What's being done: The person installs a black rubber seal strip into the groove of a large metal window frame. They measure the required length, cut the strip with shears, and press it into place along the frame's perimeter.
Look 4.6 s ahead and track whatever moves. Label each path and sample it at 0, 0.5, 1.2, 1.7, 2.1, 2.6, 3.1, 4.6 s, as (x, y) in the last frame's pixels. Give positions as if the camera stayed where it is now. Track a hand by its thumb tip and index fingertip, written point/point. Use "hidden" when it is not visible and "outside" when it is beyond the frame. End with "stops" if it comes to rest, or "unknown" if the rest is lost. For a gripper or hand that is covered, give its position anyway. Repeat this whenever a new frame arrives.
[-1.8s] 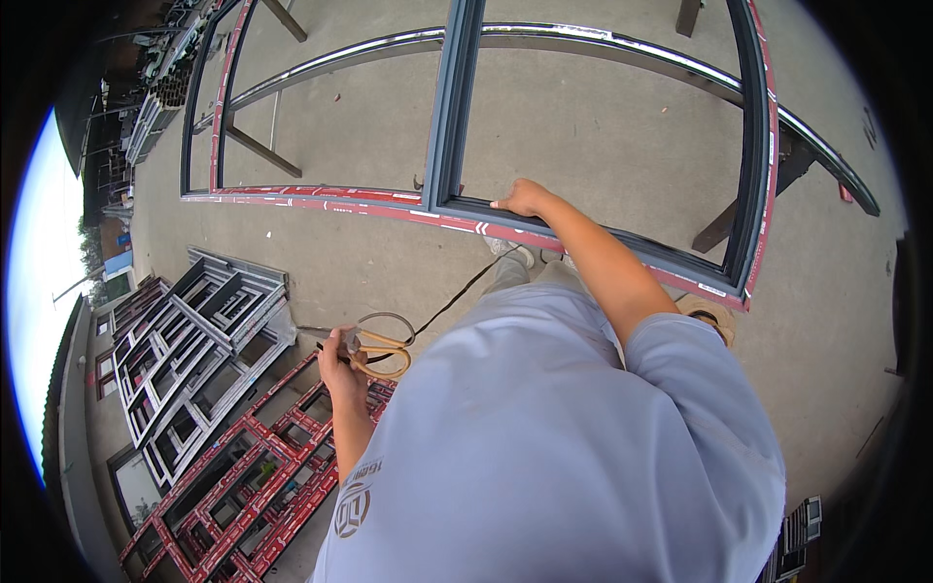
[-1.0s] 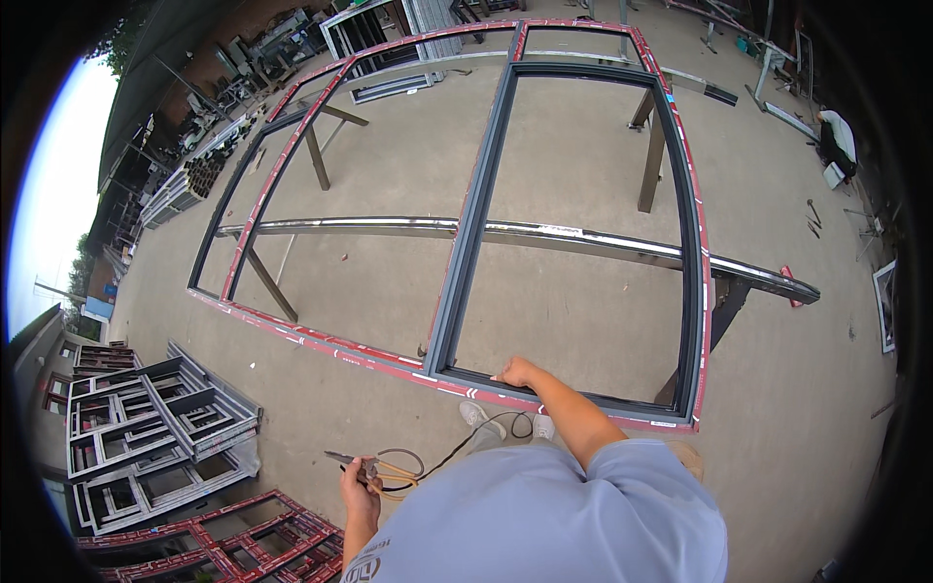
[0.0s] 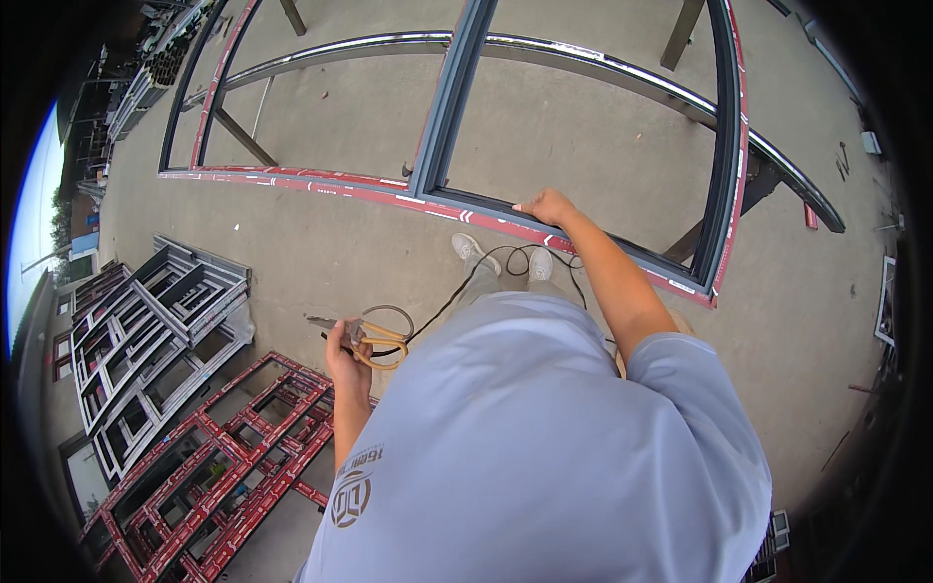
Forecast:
large yellow-handled shears: (359, 334) (363, 323) (390, 330) (397, 367) (428, 435) (461, 467) (475, 472) (460, 463)
black rubber seal strip: (445, 305) (447, 300) (452, 326) (432, 387) (471, 399) (490, 418) (499, 426) (502, 473)
left hand: (336, 322)/(355, 319) (341, 313)/(360, 311) (372, 322)/(391, 316) (379, 365)/(394, 355) (413, 436)/(425, 425) (447, 472)/(456, 459) (459, 476)/(469, 462) (445, 468)/(457, 454)
right hand: (514, 211)/(536, 218) (525, 211)/(548, 219) (555, 197)/(570, 211) (558, 201)/(565, 203) (575, 195)/(572, 195) (575, 184)/(585, 189) (583, 190)/(591, 188) (592, 289)/(584, 276)

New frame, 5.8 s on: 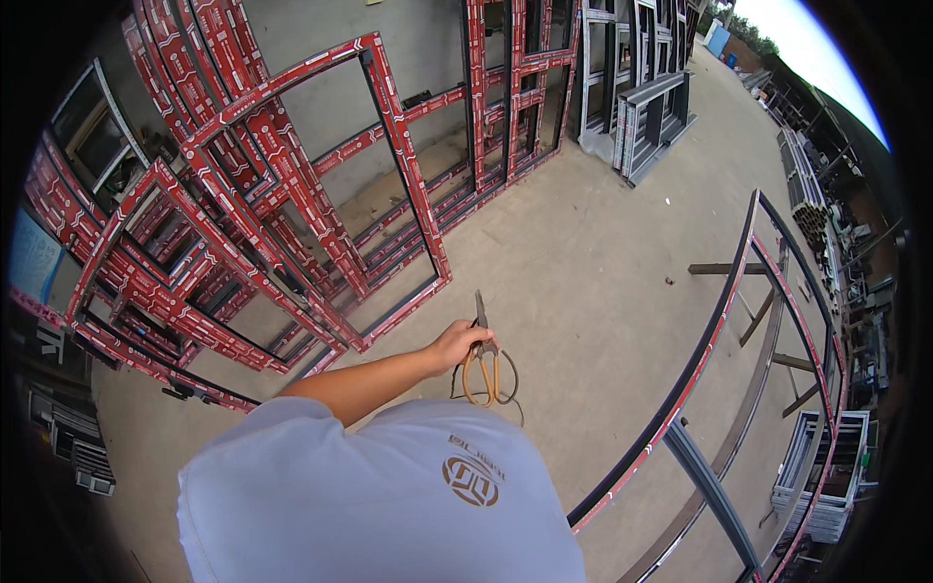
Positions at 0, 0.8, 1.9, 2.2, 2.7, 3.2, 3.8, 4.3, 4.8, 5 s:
large yellow-handled shears: (484, 347) (497, 359) (477, 343) (488, 335) (582, 410) (590, 440) (647, 438) (670, 422) (627, 430) (607, 434)
black rubber seal strip: (455, 382) (466, 387) (565, 425) (572, 452) (554, 433) (599, 425) (637, 413) (675, 390) (656, 398) (644, 413)
left hand: (491, 331)/(497, 348) (504, 341)/(509, 358) (482, 320)/(487, 335) (500, 314)/(500, 329) (596, 399)/(585, 410) (615, 438)/(603, 437) (659, 398)/(650, 411) (678, 388)/(668, 401) (680, 402)/(665, 418) (680, 419)/(665, 437)
right hand: (551, 515)/(551, 517) (546, 530)/(544, 534) (529, 558)/(519, 559) (535, 553)/(530, 554) (577, 457)/(590, 452) (568, 451)/(584, 444) (636, 427)/(633, 438) (665, 401)/(663, 410) (628, 399)/(623, 416) (609, 402)/(603, 419)

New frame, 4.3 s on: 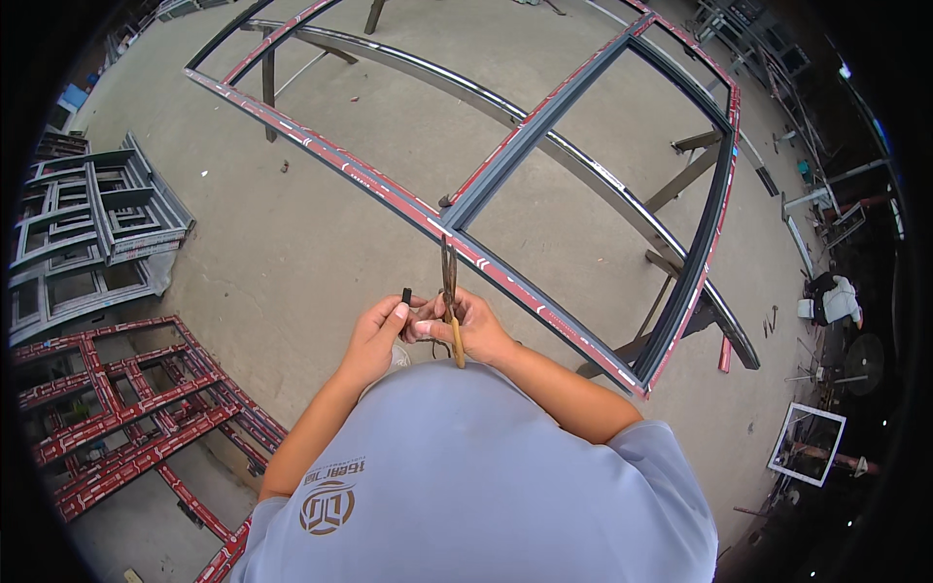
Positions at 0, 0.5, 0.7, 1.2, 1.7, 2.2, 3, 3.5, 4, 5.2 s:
large yellow-handled shears: (450, 303) (467, 389) (472, 413) (565, 529) outside outside (711, 527) (711, 516) (688, 396) (549, 256)
black rubber seal strip: (407, 303) (422, 356) (445, 391) (568, 521) (666, 578) (701, 521) (694, 476) (655, 484) (593, 354) (633, 369)
left hand: (404, 306)/(422, 305) (425, 335)/(448, 342) (453, 369)/(477, 375) (619, 498)/(641, 485) (735, 514)/(748, 506) (750, 448)/(752, 442) (666, 429)/(661, 420) (589, 450)/(597, 436) (506, 361)/(511, 358) (546, 234)/(540, 256)
right hand: (423, 326)/(436, 315) (428, 393)/(449, 392) (435, 421)/(455, 416) (540, 531)/(557, 528) outside outside (705, 519)/(705, 525) (704, 504)/(705, 510) (670, 388)/(679, 393) (549, 269)/(562, 269)

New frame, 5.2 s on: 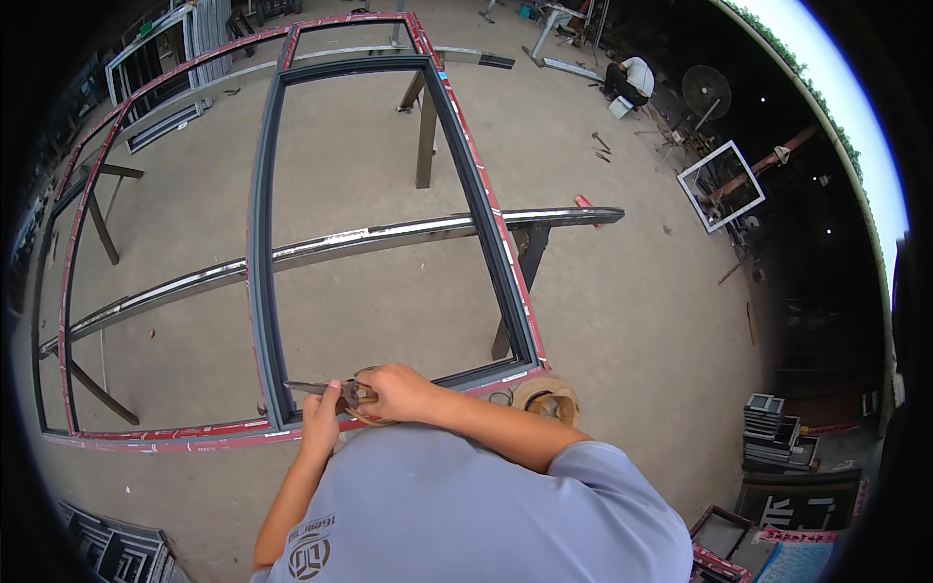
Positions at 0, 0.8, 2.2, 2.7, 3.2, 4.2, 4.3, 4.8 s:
large yellow-handled shears: (350, 394) (327, 417) (205, 411) (222, 443) (232, 444) stops
black rubber seal strip: (500, 396) (325, 393) hidden (381, 309) (379, 332) stops
left hand: (331, 380)/(347, 394) (298, 401)/(329, 407) (188, 402)/(199, 404) (206, 433)/(220, 438) (219, 430)/(231, 438) stops
right hand: (357, 410)/(368, 394) (330, 392)/(329, 403) unknown

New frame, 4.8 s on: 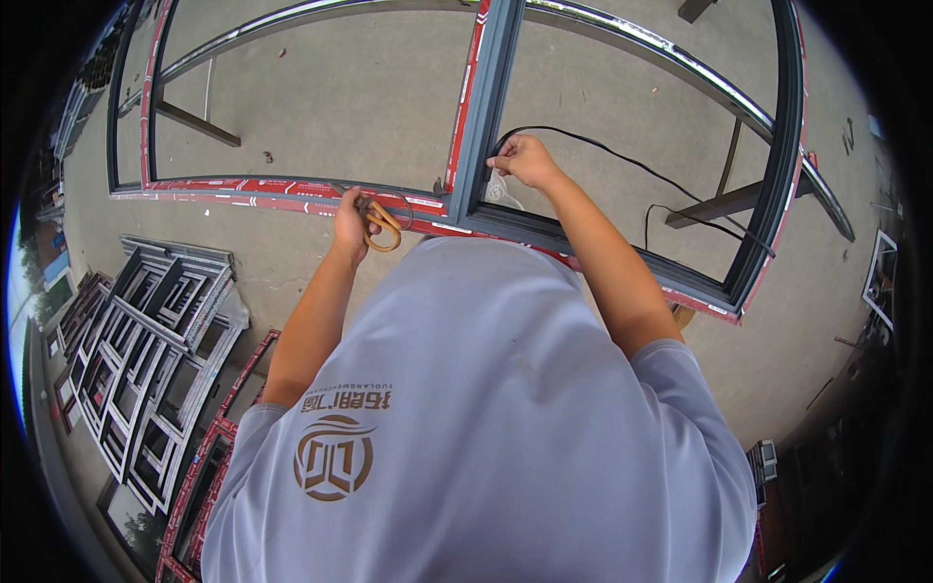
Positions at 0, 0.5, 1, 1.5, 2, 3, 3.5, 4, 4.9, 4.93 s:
large yellow-handled shears: (367, 210) (367, 210) (368, 211) (366, 210) (367, 210) (369, 210) (369, 211) (367, 209) (584, 239) (594, 244)
black rubber seal strip: (620, 156) (622, 160) (622, 165) (627, 161) (634, 154) (625, 167) (622, 169) (626, 170) (670, 187) (670, 187)
left hand: (356, 187)/(367, 200) (356, 187)/(368, 201) (354, 188)/(366, 200) (353, 188)/(364, 199) (355, 188)/(365, 199) (357, 187)/(367, 199) (356, 189)/(368, 200) (353, 190)/(364, 202) (602, 214)/(584, 236) (611, 222)/(592, 243)
right hand: (489, 162)/(499, 162) (486, 167)/(495, 170) (483, 178)/(493, 178) (506, 137)/(510, 143) (489, 150)/(492, 148) (486, 160)/(494, 165) (484, 170)/(492, 176) (482, 186)/(490, 183) (605, 263)/(628, 254) (606, 271)/(628, 260)

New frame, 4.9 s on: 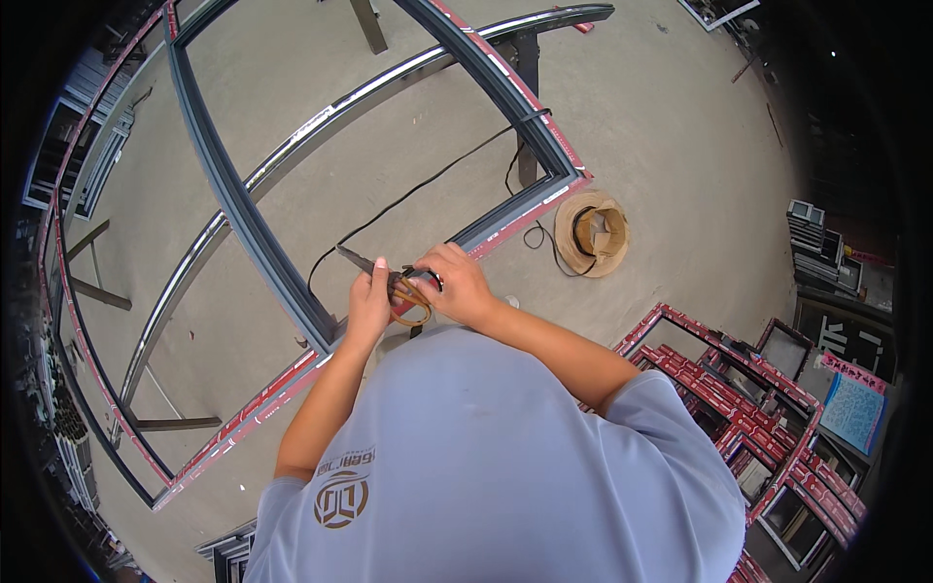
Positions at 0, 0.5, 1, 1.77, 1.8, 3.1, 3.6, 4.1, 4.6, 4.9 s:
large yellow-handled shears: (394, 280) (571, 278) (633, 318) (650, 306) (649, 297) (735, 245) (805, 232) (789, 128) hidden hidden
black rubber seal strip: (430, 179) (430, 179) (430, 179) (430, 179) (430, 179) (430, 179) (643, 189) (621, 101) outside hidden
brown cardboard spool: (592, 233) (592, 233) (592, 233) (592, 233) (592, 233) (698, 201) (781, 155) (784, 87) (748, 6) outside
left hand: (381, 257)/(398, 279) (585, 266)/(568, 276) (611, 226)/(595, 220) (611, 286)/(600, 278) (612, 292)/(601, 283) (647, 275)/(630, 245) (717, 209)/(708, 205) (719, 89)/(710, 86) outside unknown
right hand: (418, 284)/(418, 262) (562, 288)/(570, 277) (627, 311)/(622, 324) (645, 309)/(650, 317) (644, 303)/(649, 311) (725, 242)/(725, 245) (799, 217)/(794, 211) (790, 117)/(786, 113) (762, 31)/(754, 23) outside

